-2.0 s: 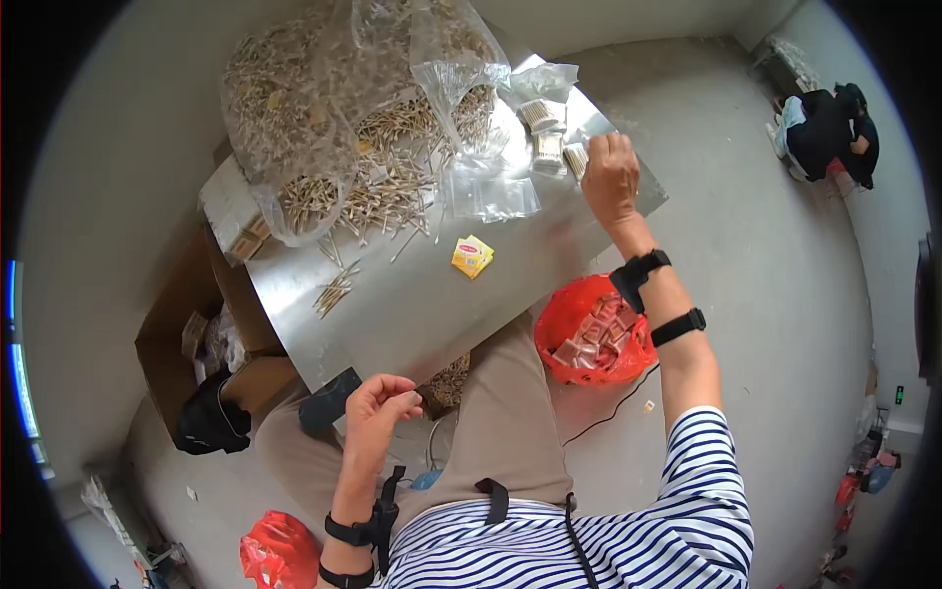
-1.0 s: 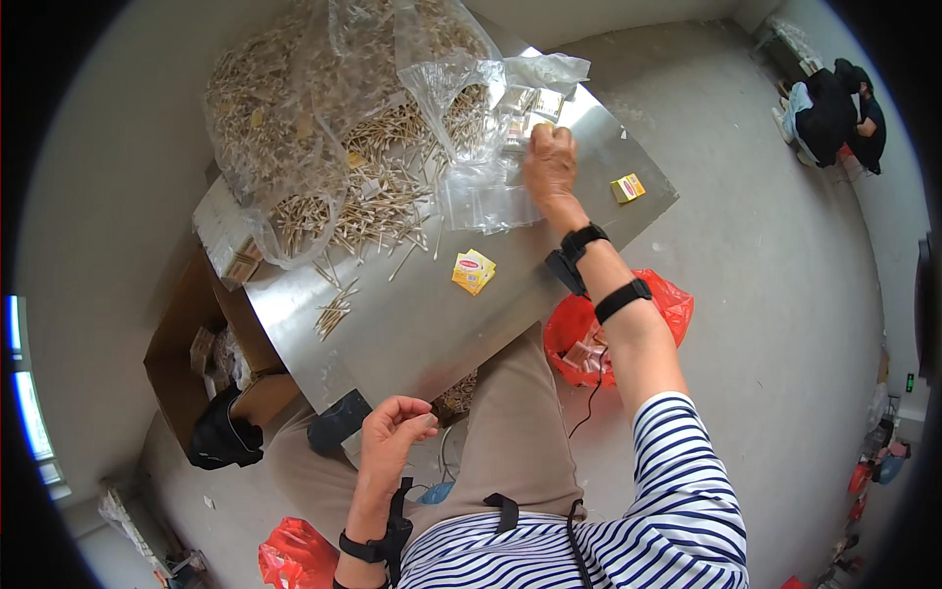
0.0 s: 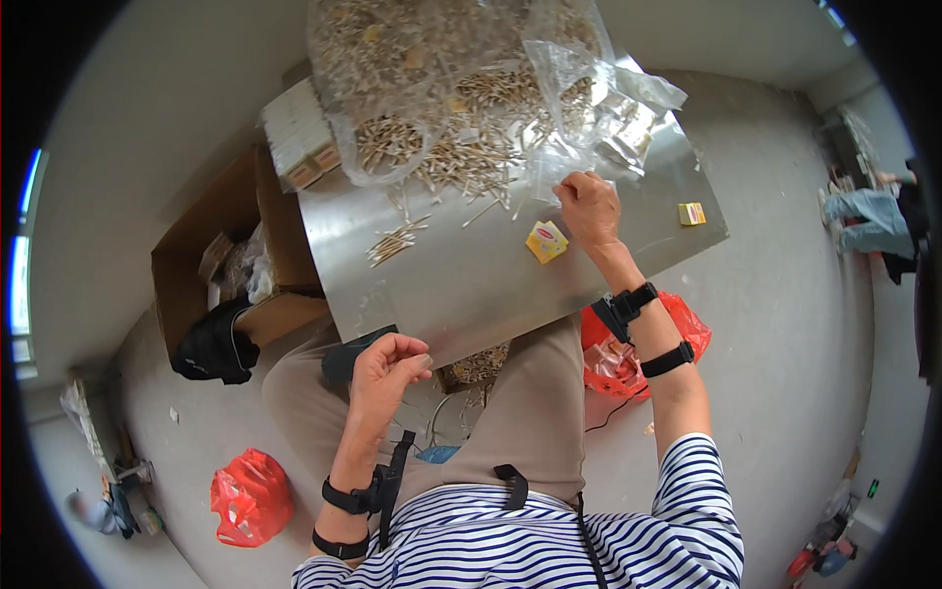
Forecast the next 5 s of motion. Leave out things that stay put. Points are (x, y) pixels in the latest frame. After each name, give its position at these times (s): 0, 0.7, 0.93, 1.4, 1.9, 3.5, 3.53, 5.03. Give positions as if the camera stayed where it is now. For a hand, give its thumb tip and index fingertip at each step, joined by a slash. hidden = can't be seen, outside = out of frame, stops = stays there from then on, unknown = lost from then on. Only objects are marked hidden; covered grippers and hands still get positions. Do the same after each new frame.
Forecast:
small clear zip bag: (592, 196) (592, 196) (592, 196) (592, 196) (589, 190) (267, 437) (268, 435) (299, 378)
small bunch of wooden cotton swabs: (395, 243) (389, 246) (397, 263) (419, 248) stops
left hand: (422, 357)/(423, 350) (378, 348)/(371, 332) (383, 368)/(372, 347) (382, 378)/(373, 359) (400, 377)/(395, 359) (327, 445)/(325, 424) (327, 440)/(325, 422) (327, 356)/(331, 368)
right hand: (559, 188)/(565, 188) (415, 242)/(411, 230) (420, 261)/(416, 253) (543, 199)/(550, 195) (594, 187)/(601, 186) (300, 434)/(302, 428) (299, 429)/(302, 423) (350, 344)/(352, 338)

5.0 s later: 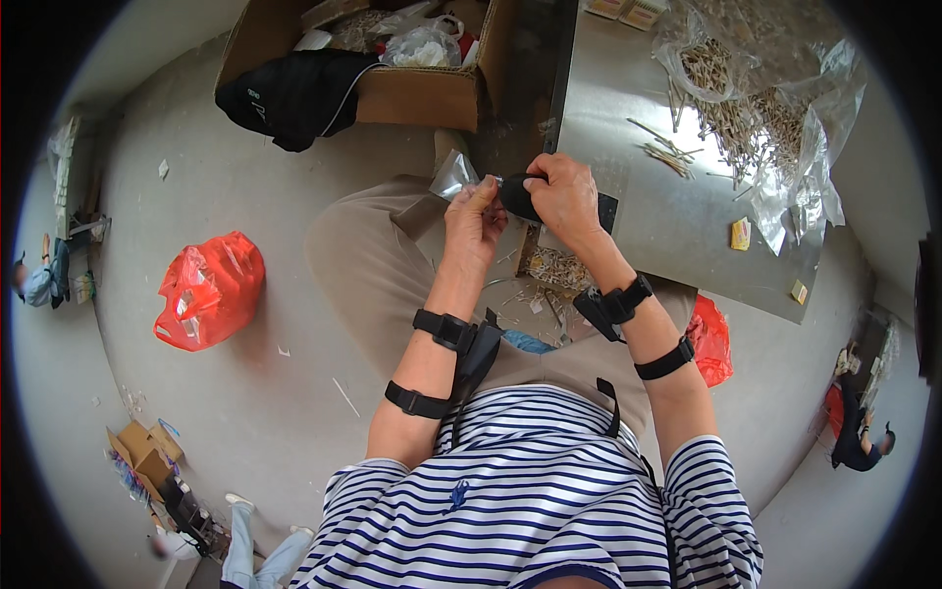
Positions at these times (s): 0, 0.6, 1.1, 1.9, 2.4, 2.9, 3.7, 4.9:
small clear zip bag: (455, 178) (455, 178) (459, 178) (467, 184) (468, 182) (470, 180) stops
left hand: (490, 175)/(479, 190) (490, 180)/(479, 188) (502, 182)/(494, 183) (490, 181)/(488, 185) (496, 182)/(496, 180) (505, 191)/(496, 181) (497, 183)/(491, 188) (510, 192)/(500, 187)

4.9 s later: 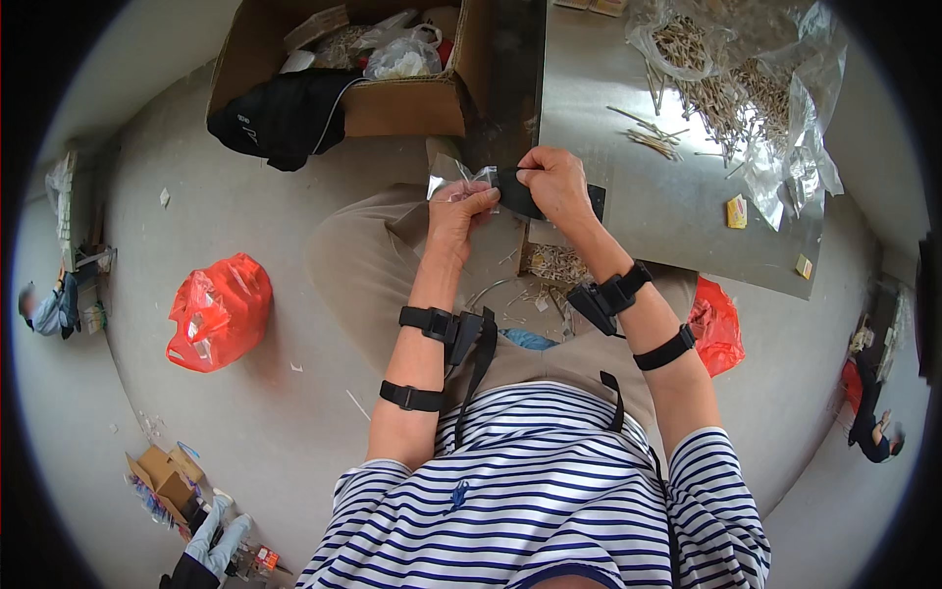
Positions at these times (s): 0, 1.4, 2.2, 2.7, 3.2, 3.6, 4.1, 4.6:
small clear zip bag: (461, 181) (456, 184) (461, 189) (463, 186) (468, 184) (479, 180) (493, 188) (492, 185)
left hand: (498, 192)/(488, 188) (477, 178)/(467, 182) (480, 184)/(478, 190) (484, 180)/(483, 187) (492, 184)/(489, 189) (509, 188)/(498, 186) (526, 196)/(509, 184) (484, 180)/(473, 179)
right hand: (520, 172)/(520, 170) (519, 173)/(522, 168) (519, 172)/(519, 168) (519, 172)/(519, 168) (521, 172)/(522, 168) (527, 176)/(527, 162) (548, 199)/(549, 182) (523, 224)/(536, 183)

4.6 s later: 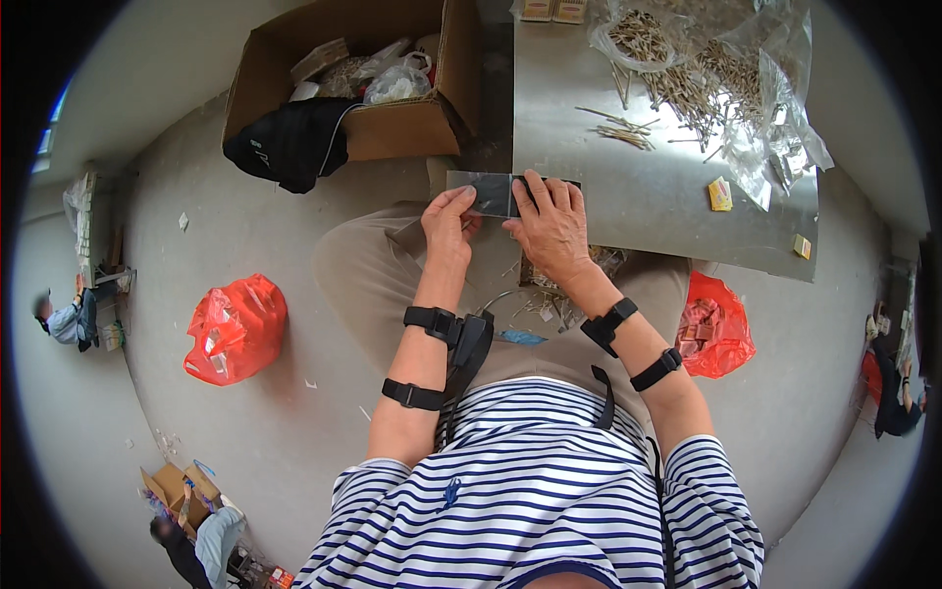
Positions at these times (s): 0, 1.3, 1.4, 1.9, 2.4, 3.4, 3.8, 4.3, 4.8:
small bunch of wooden cotton swabs: (624, 134) (606, 156) (605, 156) (603, 159) (615, 153) (606, 172) (602, 174) (612, 171) (608, 181)
left hand: (472, 188)/(464, 189) (575, 228)/(577, 206) (578, 226)/(581, 201) (577, 224)/(585, 198) (577, 162)/(579, 153) (585, 241)/(599, 212) (588, 232)/(599, 190) (587, 233)/(600, 192) (581, 218)/(598, 183)
right hand: (509, 225)/(518, 186) (619, 154)/(621, 150) (627, 152)/(629, 148) (608, 180)/(611, 176) (619, 173)/(623, 166) (614, 190)/(614, 190) (620, 184)/(621, 178) (625, 179)/(627, 178) (612, 192)/(616, 189)

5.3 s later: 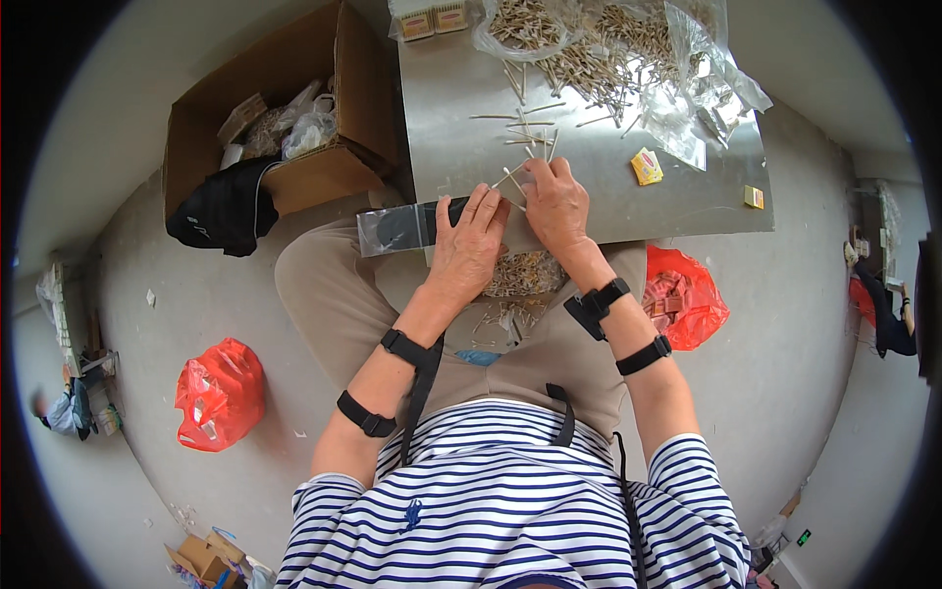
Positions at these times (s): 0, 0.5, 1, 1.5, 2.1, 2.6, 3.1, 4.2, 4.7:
small bunch of wooden cotton swabs: (512, 188) (515, 186) (497, 189) (499, 187) (491, 190) (497, 192) stops
right hand: (527, 187)/(530, 176) (534, 183)/(537, 183) (514, 187)/(516, 186) (522, 186)/(525, 185) (515, 215)/(509, 197) (547, 167)/(557, 168) (545, 190)/(544, 185) (513, 181)/(511, 178) (545, 142)/(548, 144)

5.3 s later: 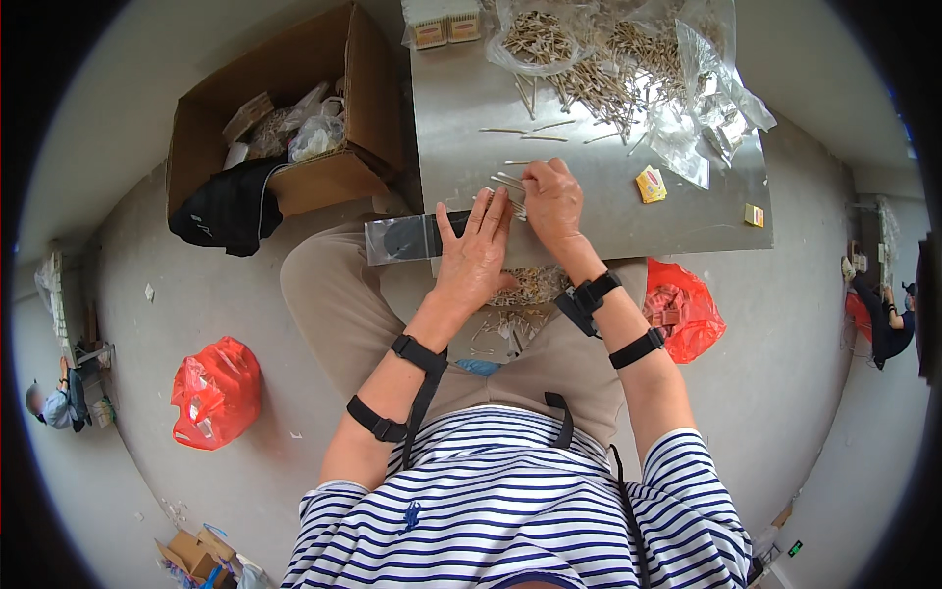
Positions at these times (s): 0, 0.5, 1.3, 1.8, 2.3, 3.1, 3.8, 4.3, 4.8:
small bunch of wooden cotton swabs: (509, 203) (501, 204) (508, 205) (512, 205) (513, 212) (516, 223) (518, 218) (510, 197) (508, 200)
right hand: (527, 181)/(527, 178) (504, 266)/(518, 201) (552, 153)/(552, 145) (523, 177)/(518, 173) (556, 170)/(557, 168) (584, 200)/(585, 198) (550, 154)/(554, 148) (519, 216)/(517, 193) (501, 273)/(519, 195)

